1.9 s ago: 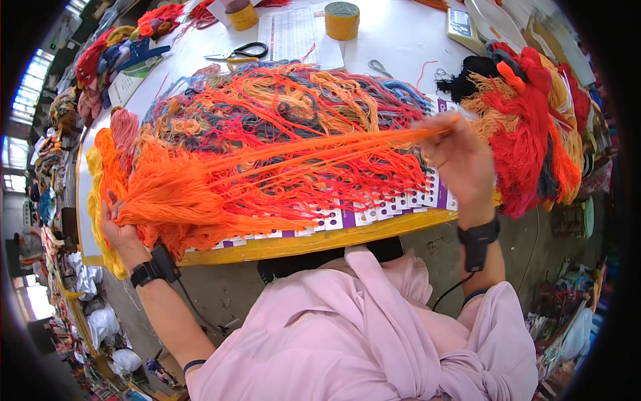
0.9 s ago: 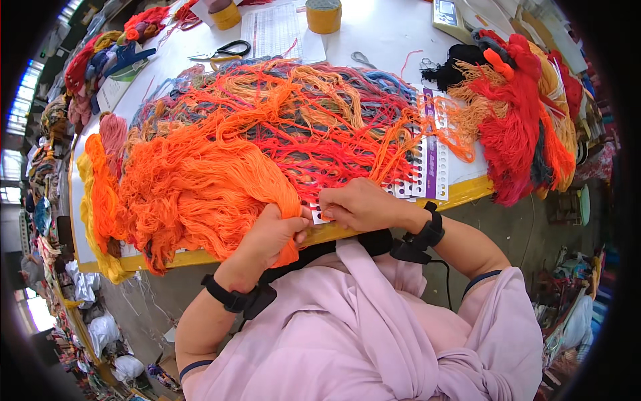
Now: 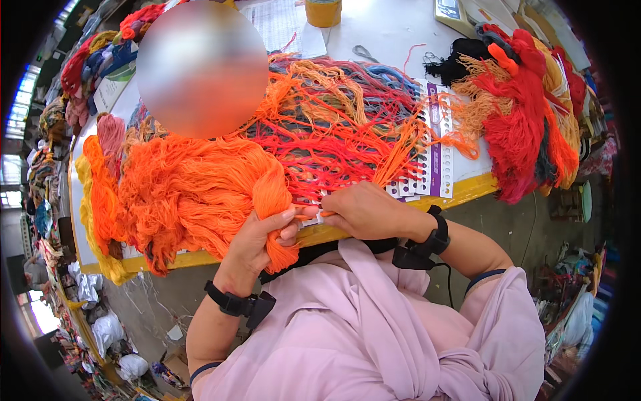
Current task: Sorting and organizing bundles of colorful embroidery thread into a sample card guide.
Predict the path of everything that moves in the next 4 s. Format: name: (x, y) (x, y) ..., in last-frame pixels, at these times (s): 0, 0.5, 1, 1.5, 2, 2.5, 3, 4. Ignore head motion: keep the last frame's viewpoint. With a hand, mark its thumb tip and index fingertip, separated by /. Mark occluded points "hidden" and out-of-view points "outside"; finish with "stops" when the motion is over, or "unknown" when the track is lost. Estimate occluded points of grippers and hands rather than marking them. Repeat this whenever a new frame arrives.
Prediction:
large orange thread bundle: (205, 190) (206, 189) (159, 194) (194, 193) (195, 186) stops
orange thread strand: (403, 148) (403, 166) (258, 206) hidden hidden hidden hidden hidden
left hand: (295, 210)/(300, 207) (305, 222)/(308, 214) (109, 182)/(116, 175) (258, 180)/(285, 168) (264, 184)/(285, 174) (283, 199)/(279, 178) (283, 204)/(274, 177) (287, 199)/(277, 177)
right hand: (331, 219)/(340, 212) (332, 217)/(325, 214) (334, 220)/(332, 214) (295, 197)/(297, 198) (289, 201)/(293, 203) (302, 191)/(301, 198) (301, 201)/(301, 204) (298, 197)/(299, 202)

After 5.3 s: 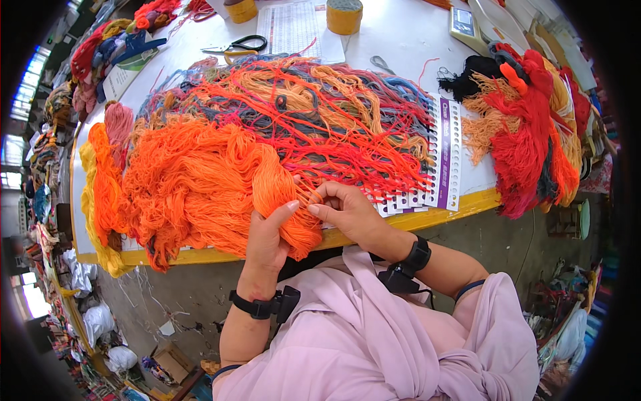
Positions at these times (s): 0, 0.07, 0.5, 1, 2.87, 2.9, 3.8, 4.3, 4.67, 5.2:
large orange thread bundle: (205, 183) (206, 183) (196, 185) (167, 192) (244, 172) (245, 171) (206, 172) (220, 171) (216, 170) (217, 164)
orange thread strand: (309, 195) (310, 195) (301, 188) (475, 130) (445, 158) (445, 158) (299, 200) (343, 212) stops
left hand: (294, 202)/(289, 178) (296, 203)/(291, 179) (148, 187)/(156, 160) (80, 191)/(82, 187) (336, 207)/(341, 207) (336, 208)/(342, 207) (164, 167)/(169, 163) (271, 173)/(280, 183) (275, 148)/(304, 150) (255, 136)/(274, 131)
right hand: (311, 209)/(312, 206) (311, 209)/(312, 206) (350, 196)/(352, 203) (589, 137)/(587, 137) (365, 218)/(371, 212) (365, 218)/(370, 213) (368, 218)/(367, 213) (360, 200)/(357, 196) (351, 190)/(349, 189) (337, 212)/(332, 214)

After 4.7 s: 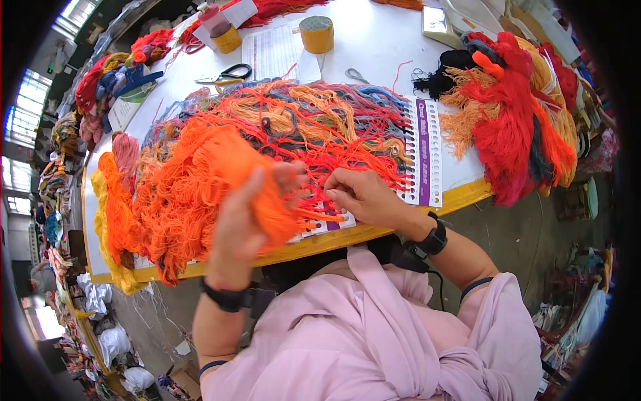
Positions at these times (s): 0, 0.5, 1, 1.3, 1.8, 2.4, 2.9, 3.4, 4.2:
left hand: (253, 166)/(280, 165) (235, 157)/(254, 151) (249, 162)/(273, 159) (277, 186)/(301, 176) (294, 203)/(291, 183) (301, 206)/(299, 184) (303, 208)/(300, 185) (283, 195)/(294, 181) (300, 211)/(292, 187)
right hand: (331, 197)/(331, 196) (320, 218)/(317, 221) (338, 200)/(338, 200) (307, 200)/(307, 201) (309, 203)/(311, 205) (319, 198)/(318, 206) (322, 196)/(320, 207) (307, 211)/(308, 211) (318, 207)/(316, 208)

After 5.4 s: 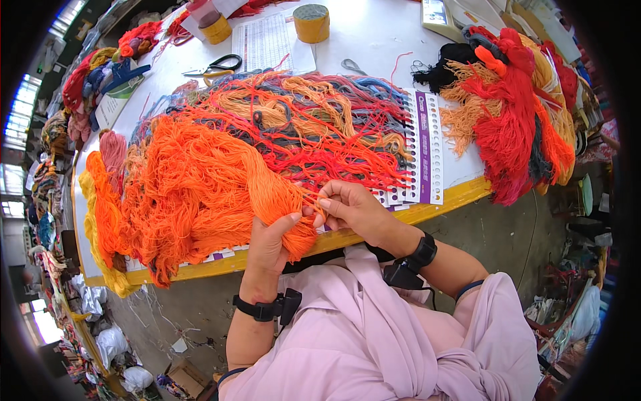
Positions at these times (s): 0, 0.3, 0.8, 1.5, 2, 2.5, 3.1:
large orange thread bundle: (205, 187) (205, 188) (189, 192) (241, 174) stops
orange thread strand: (311, 198) (311, 199) (345, 153) (419, 134) stops
left hand: (299, 214)/(296, 188) (293, 214)/(294, 196) (125, 194)/(131, 178) (352, 213)/(352, 211) (353, 212)/(351, 210) (334, 209)/(335, 207) (334, 202)/(340, 201)
right hand: (322, 201)/(321, 207) (322, 199)/(320, 204) (465, 128)/(460, 136) (374, 204)/(376, 201) (371, 207)/(373, 202) (367, 209)/(371, 203) (367, 215)/(375, 209)

